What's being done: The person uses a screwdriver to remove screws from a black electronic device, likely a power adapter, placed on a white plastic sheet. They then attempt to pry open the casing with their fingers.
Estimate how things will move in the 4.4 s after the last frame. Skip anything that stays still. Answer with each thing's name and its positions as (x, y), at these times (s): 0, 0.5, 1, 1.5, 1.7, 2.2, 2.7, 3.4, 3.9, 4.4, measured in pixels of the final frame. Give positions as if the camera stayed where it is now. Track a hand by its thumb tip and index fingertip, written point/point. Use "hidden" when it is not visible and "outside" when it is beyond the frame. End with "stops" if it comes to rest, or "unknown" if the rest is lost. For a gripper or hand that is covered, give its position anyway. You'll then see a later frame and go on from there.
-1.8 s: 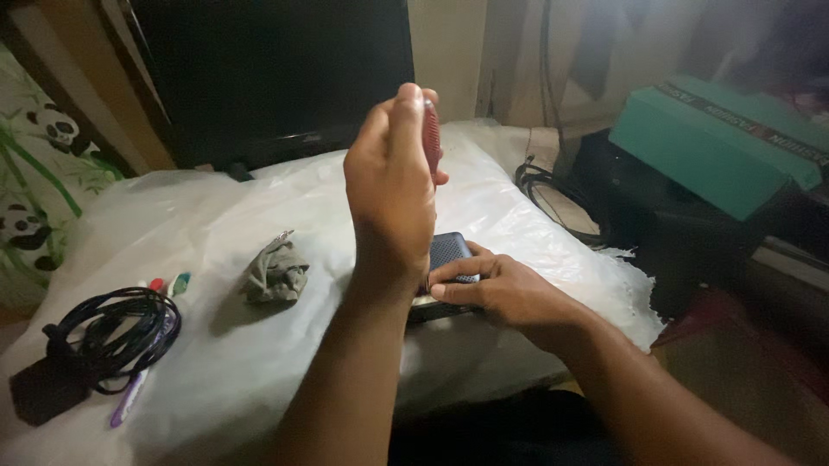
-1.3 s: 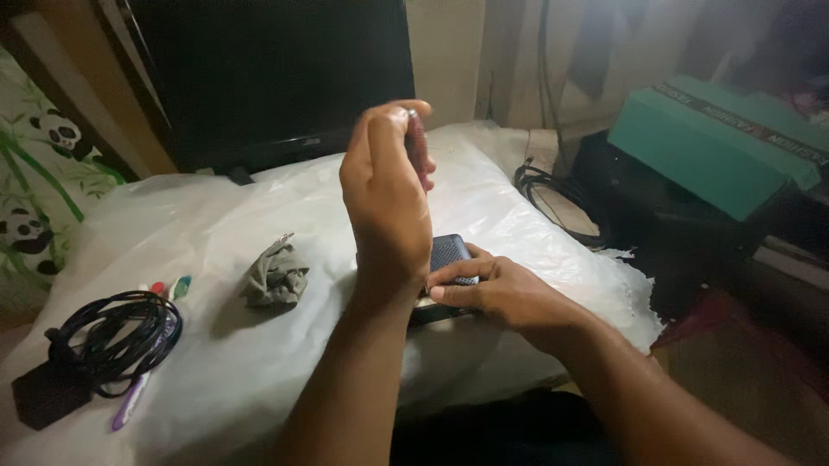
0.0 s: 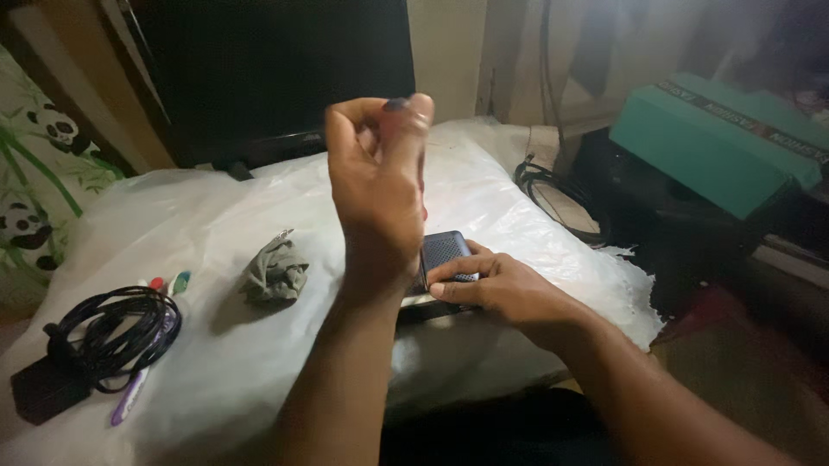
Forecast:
red-handled screwdriver: (409, 168) (412, 158) (402, 154) (410, 166) (397, 147) (413, 149) (418, 162) (431, 163) (414, 182) (423, 176)
left hand: (414, 112)/(401, 122) (444, 107)/(407, 109) (427, 111)/(396, 114) (421, 108)/(391, 97) (432, 98)/(412, 113) (454, 108)/(424, 103) (417, 98)/(415, 89) (407, 99)/(444, 105) (388, 120)/(419, 108) (398, 98)/(422, 110)

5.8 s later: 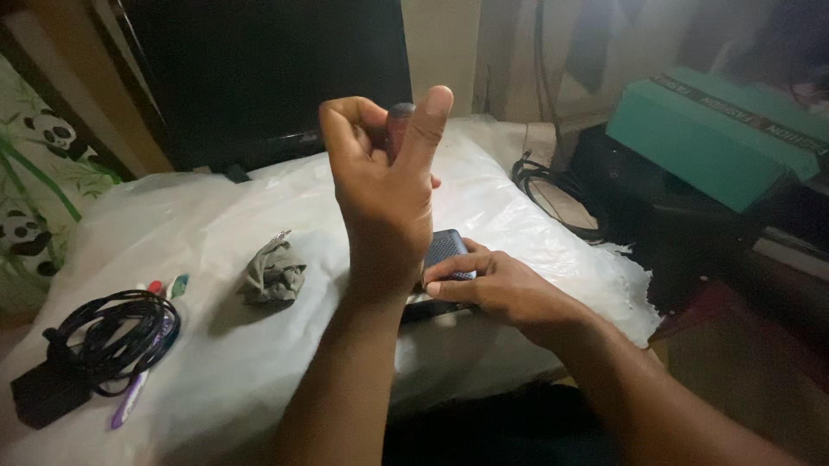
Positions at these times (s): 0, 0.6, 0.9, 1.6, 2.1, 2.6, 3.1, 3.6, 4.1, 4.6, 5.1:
red-handled screwdriver: (402, 145) (398, 147) (417, 161) (424, 160) (412, 157) (407, 149) (396, 147) (379, 149) (397, 145) (404, 144) (408, 140)
left hand: (432, 115)/(393, 122) (430, 122)/(392, 112) (389, 99)/(423, 121) (394, 100)/(420, 96) (395, 112)/(414, 108) (369, 97)/(386, 101) (408, 104)/(399, 105) (405, 112)/(384, 111) (415, 100)/(395, 109) (420, 116)/(395, 94) (442, 98)/(406, 101)

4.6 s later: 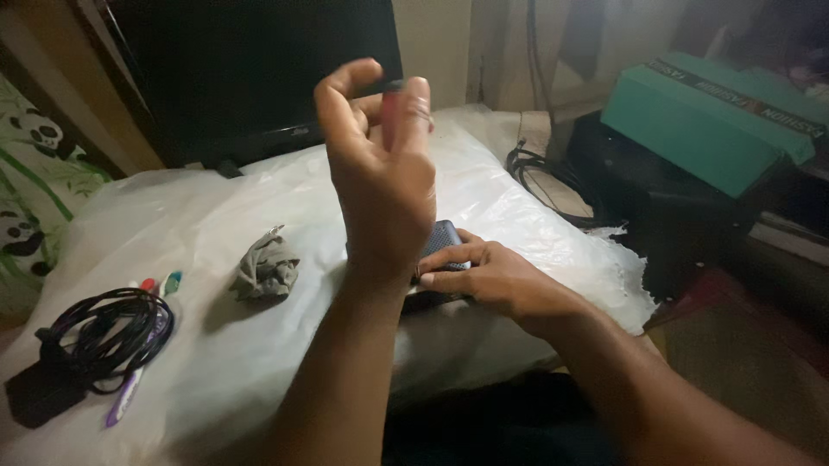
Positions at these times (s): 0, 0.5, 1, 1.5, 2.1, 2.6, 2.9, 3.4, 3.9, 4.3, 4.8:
red-handled screwdriver: (395, 132) (398, 128) (386, 134) (397, 141) (379, 124) (349, 147) (303, 159) (344, 166) (407, 159) (370, 168) (381, 241)
black electronic box with a white stripe: (430, 260) (428, 260) (426, 261) (420, 259) (426, 257) (407, 260) (399, 256) (409, 248) (440, 236) (436, 228) (435, 225)
left hand: (410, 103)/(384, 81) (431, 83)/(395, 88) (428, 95)/(379, 76) (367, 78)/(385, 91) (409, 87)/(373, 83) (312, 66)/(312, 50) (249, 70)/(267, 69) (304, 78)/(321, 72) (382, 86)/(386, 73) (343, 89)/(347, 95) (414, 220)/(392, 232)
right hand: (429, 284)/(420, 278) (433, 284)/(430, 282) (430, 277)/(431, 279) (431, 282)/(426, 277) (431, 274)/(421, 276) (432, 275)/(430, 241) (362, 304)/(436, 200) (406, 304)/(435, 200) (445, 284)/(480, 183) (441, 239)/(493, 198) (450, 240)/(465, 235)

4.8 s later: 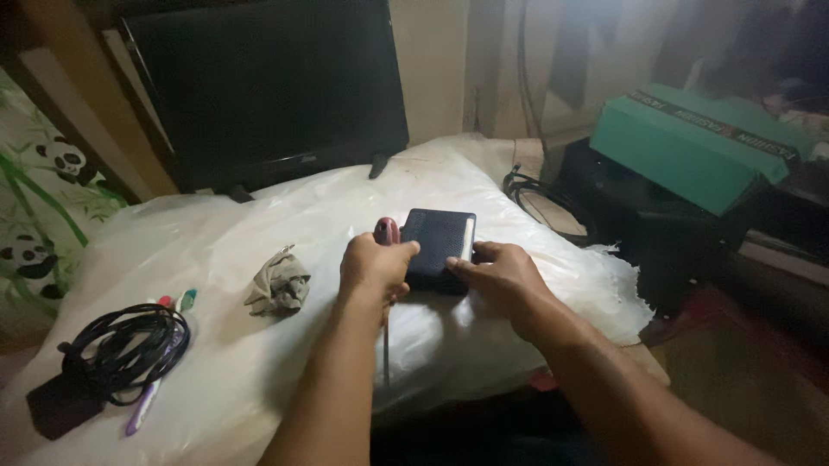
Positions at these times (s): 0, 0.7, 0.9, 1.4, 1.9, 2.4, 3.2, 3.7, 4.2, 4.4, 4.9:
red-handled screwdriver: (386, 265) (386, 279) (379, 275) (366, 177) (379, 195) (382, 197) (381, 205) (360, 214) (361, 207) (352, 199) (348, 226)
black electronic box with a white stripe: (437, 250) (427, 263) (427, 268) (427, 266) (427, 271) (425, 270) (424, 269) (422, 270) (421, 265) stops
left hand: (417, 245)/(396, 256) (424, 272)/(382, 267) (402, 248)/(377, 258) (374, 113)/(374, 126) (391, 135)/(387, 139) (380, 130)/(374, 141) (357, 128)/(358, 123) (345, 138)/(339, 145) (344, 135)/(346, 148) (338, 135)/(335, 148) (353, 225)/(337, 228)
right hand: (451, 264)/(466, 259) (455, 276)/(459, 258) (459, 273)/(465, 260) (435, 285)/(461, 264) (420, 296)/(456, 267) (418, 297)/(459, 268) (418, 299)/(459, 271) (416, 297)/(454, 268) (418, 289)/(458, 268) (417, 287)/(455, 262) (415, 284)/(453, 271)

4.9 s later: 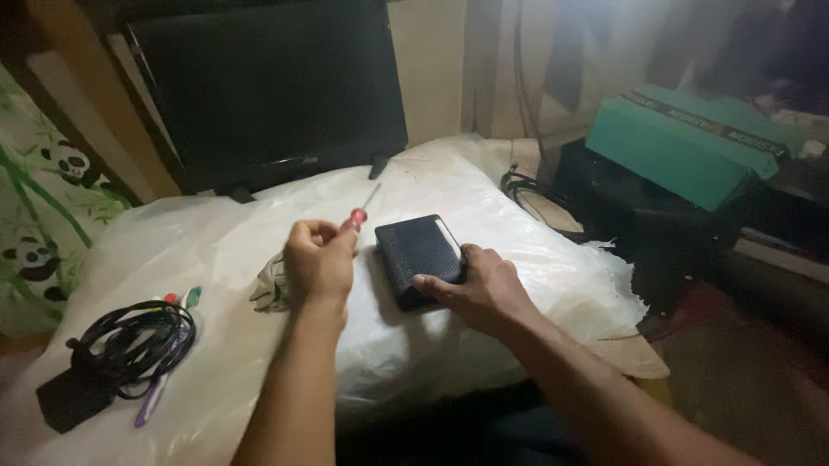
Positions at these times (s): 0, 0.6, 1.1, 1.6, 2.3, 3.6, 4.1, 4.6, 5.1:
red-handled screwdriver: (351, 227) (358, 267) (354, 272) (309, 261) (223, 307) (216, 327) stops
black electronic box with a white stripe: (421, 259) (413, 276) (413, 276) (413, 276) (413, 276) (419, 272) (426, 266) (422, 271) (405, 273)
left hand: (356, 226)/(340, 229) (371, 268)/(350, 268) (371, 280)/(328, 273) (316, 270)/(304, 284) (235, 321)/(213, 340) (382, 281)/(358, 275) (402, 276)/(370, 249) (384, 269)/(358, 253) (283, 305)/(289, 289)
right hand: (417, 284)/(454, 272) (432, 247)/(464, 235) (418, 245)/(440, 223) (395, 242)/(434, 214) (312, 270)/(370, 217) (451, 244)/(470, 250) (453, 261)/(479, 274) (446, 254)/(478, 257) (382, 254)/(436, 216)

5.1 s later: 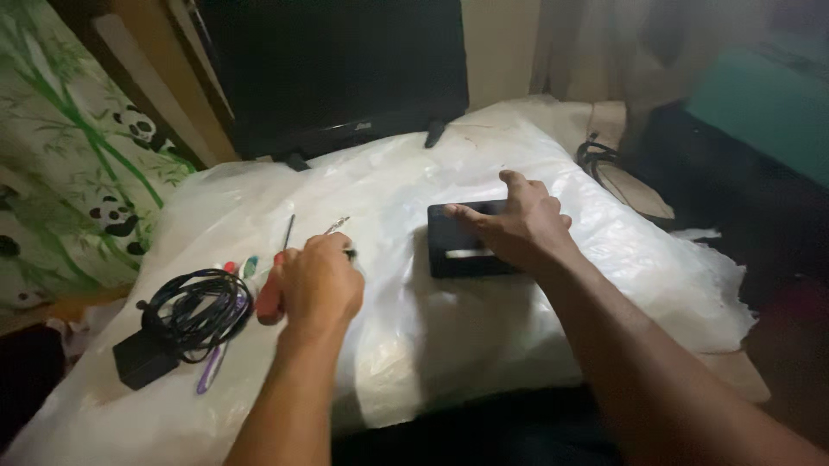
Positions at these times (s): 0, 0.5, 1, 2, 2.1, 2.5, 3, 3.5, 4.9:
black electronic box with a white stripe: (477, 238) (477, 238) (477, 238) (501, 235) (502, 233) (508, 232) (515, 248) (515, 248) (494, 239)
crumpled grey rag: (339, 254) (314, 264) (293, 273) (304, 296) stops
small metal tool: (335, 227) (335, 227) (333, 225) (495, 233) (500, 234) (500, 236) (504, 206) (502, 236) (453, 218)
left hand: (343, 263)/(348, 248) (343, 235)/(315, 214) (335, 244)/(320, 243) (474, 239)/(461, 236) (493, 241)/(471, 229) (494, 237)/(481, 237) (491, 215)/(488, 221) (499, 234)/(494, 219) (451, 225)/(452, 222)
right hand: (446, 216)/(506, 176) (424, 223)/(490, 169) (426, 225)/(491, 173) (518, 256)/(539, 204) (519, 270)/(545, 205) (518, 275)/(545, 195) (508, 216)/(520, 203) (508, 217)/(505, 213) (508, 269)/(530, 191)

